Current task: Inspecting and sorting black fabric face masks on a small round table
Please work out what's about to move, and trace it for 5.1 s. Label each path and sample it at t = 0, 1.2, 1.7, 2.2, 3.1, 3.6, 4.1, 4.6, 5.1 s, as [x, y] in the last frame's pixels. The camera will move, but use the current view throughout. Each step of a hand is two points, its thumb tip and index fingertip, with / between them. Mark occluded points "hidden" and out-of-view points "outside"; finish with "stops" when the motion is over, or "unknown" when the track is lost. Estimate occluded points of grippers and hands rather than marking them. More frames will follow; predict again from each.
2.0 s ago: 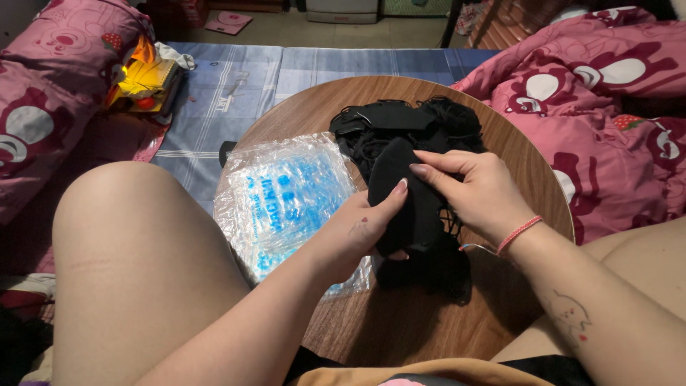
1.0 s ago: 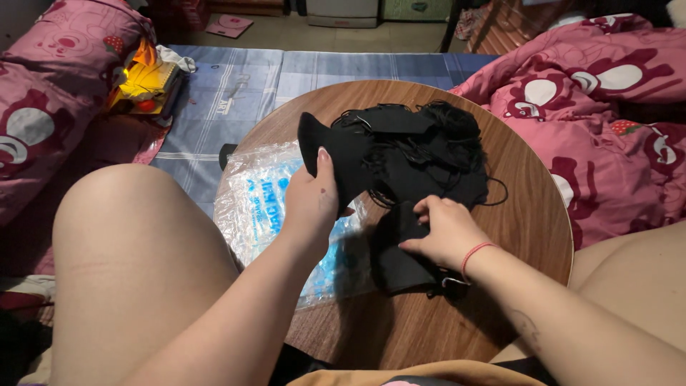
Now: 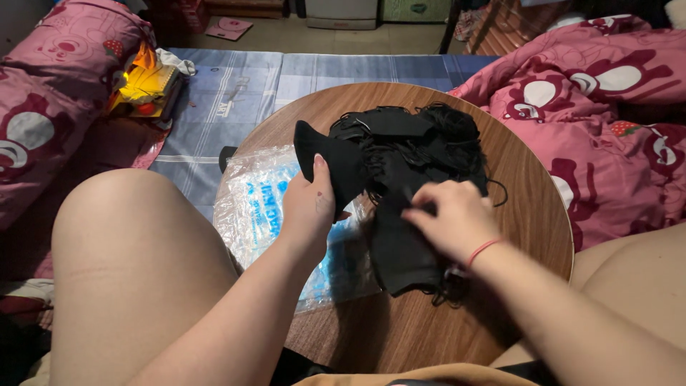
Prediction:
stack of black face masks: [333, 166] [395, 208] [402, 211] [396, 209] [330, 172] [329, 172] [328, 167] [371, 174] [393, 203]
black fabric face mask: [403, 227] [407, 206] hidden hidden hidden hidden hidden hidden hidden
black fabric face mask: hidden [414, 272] [414, 272] [414, 272] [414, 272] [407, 256] [412, 224] [417, 199] [414, 208]
left hand: [319, 155]/[333, 174] [411, 184]/[412, 218] [406, 193]/[405, 221] [389, 179]/[390, 222] [303, 148]/[324, 184] [303, 149]/[326, 183] [305, 143]/[322, 178] [378, 154]/[392, 201] [410, 170]/[410, 206]
right hand: [413, 215]/[417, 203] [413, 176]/[409, 164] [404, 177]/[402, 143] [401, 195]/[396, 150] [404, 246]/[409, 227] [402, 246]/[407, 221] [408, 215]/[410, 204] [420, 170]/[428, 155] [409, 174]/[412, 157]

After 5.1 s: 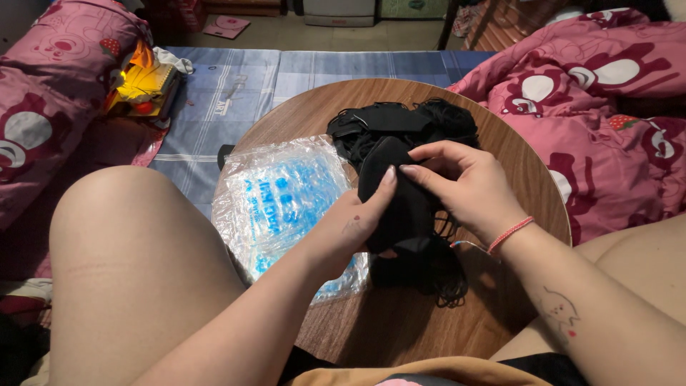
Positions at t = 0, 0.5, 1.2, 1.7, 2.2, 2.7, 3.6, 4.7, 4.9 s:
stack of black face masks: [390, 198] [393, 200] [393, 214] [329, 161] [337, 163] [339, 164] [389, 200] [397, 194] [393, 193]
black fabric face mask: [413, 270] [413, 270] [413, 270] [413, 270] [413, 270] [401, 251] [419, 191] hidden hidden
left hand: [406, 165]/[407, 201] [404, 177]/[406, 208] [398, 195]/[392, 219] [306, 137]/[327, 169] [316, 138]/[340, 172] [317, 140]/[340, 173] [407, 156]/[410, 206] [394, 211]/[397, 206] [381, 212]/[385, 194]
right hand: [406, 170]/[409, 153] [405, 175]/[407, 158] [389, 182]/[376, 161] [403, 214]/[408, 198] [397, 245]/[411, 214] [398, 242]/[409, 221] [416, 159]/[413, 143] [394, 173]/[399, 154] [378, 171]/[393, 151]

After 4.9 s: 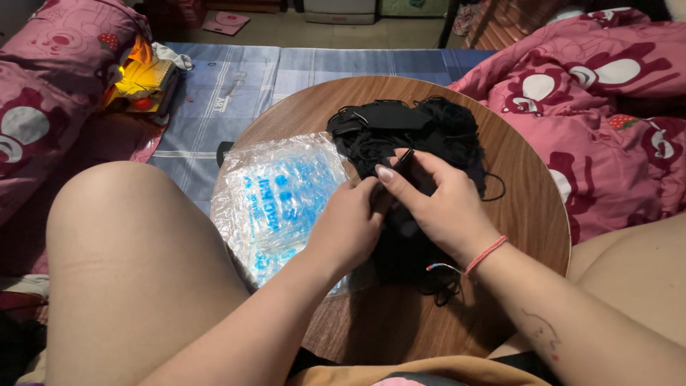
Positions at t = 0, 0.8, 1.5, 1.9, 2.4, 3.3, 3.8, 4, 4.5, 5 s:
stack of black face masks: [392, 191] [391, 189] [336, 149] [337, 153] [336, 155] [393, 198] [396, 201] [396, 197] [392, 208] [340, 154]
black fabric face mask: [409, 266] [409, 266] [409, 266] [409, 266] [404, 212] hidden [397, 195] hidden hidden hidden
left hand: [380, 210]/[384, 192] [378, 198]/[379, 187] [313, 127]/[342, 160] [314, 132]/[340, 163] [315, 135]/[340, 167] [414, 165]/[407, 202] [415, 179]/[409, 212] [410, 183]/[405, 213] [393, 193]/[389, 220] [312, 125]/[341, 170]
right hand: [378, 169]/[393, 149] [394, 163]/[395, 155] [399, 241]/[414, 210] [398, 247]/[413, 217] [424, 193]/[433, 182] [411, 164]/[405, 148] [410, 171]/[404, 158] [403, 170]/[404, 139] [384, 178]/[371, 153] [402, 196]/[411, 179]

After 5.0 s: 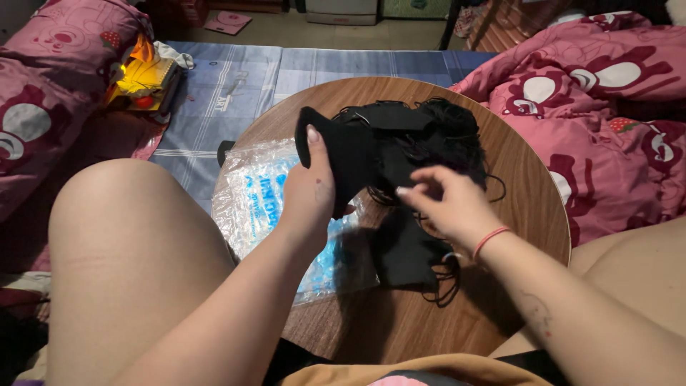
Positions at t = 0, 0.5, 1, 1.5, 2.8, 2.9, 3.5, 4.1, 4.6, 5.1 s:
stack of black face masks: [341, 154] [338, 158] [340, 160] [338, 160] [397, 201] [398, 202] [397, 186] [396, 185] [396, 184] [358, 155]
black fabric face mask: [407, 252] [407, 252] [407, 252] [402, 239] [413, 190] [415, 191] hidden hidden hidden hidden
left hand: [314, 126]/[342, 171] [311, 127]/[343, 169] [312, 130]/[341, 171] [312, 131]/[339, 171] [424, 179]/[415, 211] [422, 181]/[413, 213] [391, 205]/[392, 188] [396, 200]/[393, 195] [391, 203]/[390, 195] [359, 158]/[363, 179]
right hand: [402, 197]/[411, 180] [398, 245]/[413, 214] [394, 243]/[396, 201] [405, 221]/[415, 206] [412, 165]/[406, 148] [410, 166]/[407, 150] [378, 168]/[390, 145] [380, 168]/[390, 146] [379, 168]/[388, 148] [405, 222]/[419, 202]

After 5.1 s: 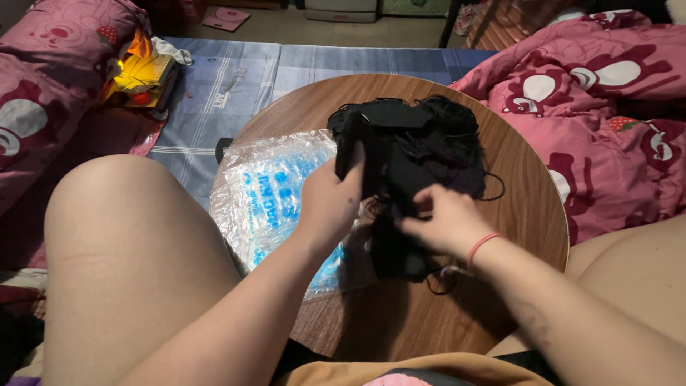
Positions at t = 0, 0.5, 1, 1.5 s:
stack of black face masks: [358, 152] [343, 143] [356, 153] [393, 191]
black fabric face mask: [403, 249] [406, 230] [407, 168] [417, 174]
left hand: [359, 155]/[363, 177] [338, 137]/[349, 173] [376, 124]/[384, 175] [403, 156]/[414, 180]
right hand: [405, 220]/[419, 200] [410, 221]/[418, 206] [427, 151]/[430, 138] [409, 160]/[411, 143]

